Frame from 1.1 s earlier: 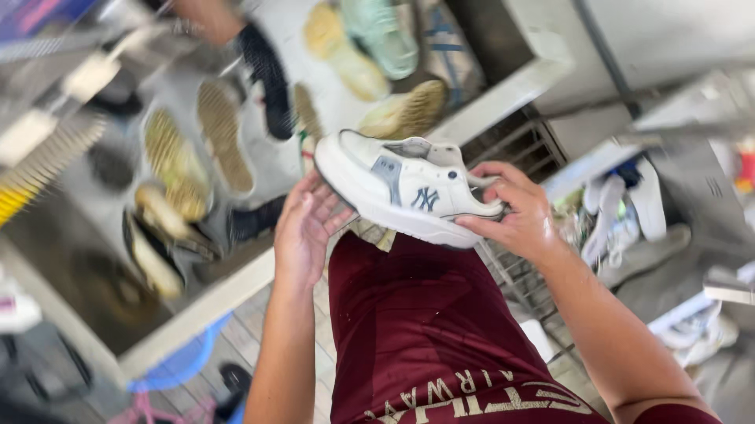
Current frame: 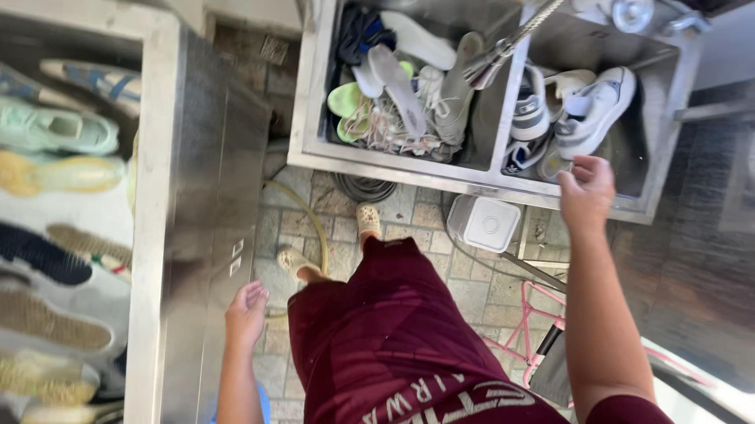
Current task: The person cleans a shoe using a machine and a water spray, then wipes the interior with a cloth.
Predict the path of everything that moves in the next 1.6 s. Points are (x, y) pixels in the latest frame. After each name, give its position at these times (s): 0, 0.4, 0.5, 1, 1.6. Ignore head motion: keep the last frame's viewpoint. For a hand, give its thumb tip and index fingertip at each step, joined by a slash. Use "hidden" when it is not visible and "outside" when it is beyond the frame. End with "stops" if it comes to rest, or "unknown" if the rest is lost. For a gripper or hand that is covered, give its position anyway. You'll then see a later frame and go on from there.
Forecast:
left hand: (266, 294)/(261, 285) (274, 350)/(271, 342) (273, 375)/(268, 368) (171, 417)/(162, 408) outside
right hand: (564, 175)/(580, 163) (547, 149)/(593, 122) (551, 140)/(610, 108) (526, 260)/(581, 238) (274, 300)/(280, 274)

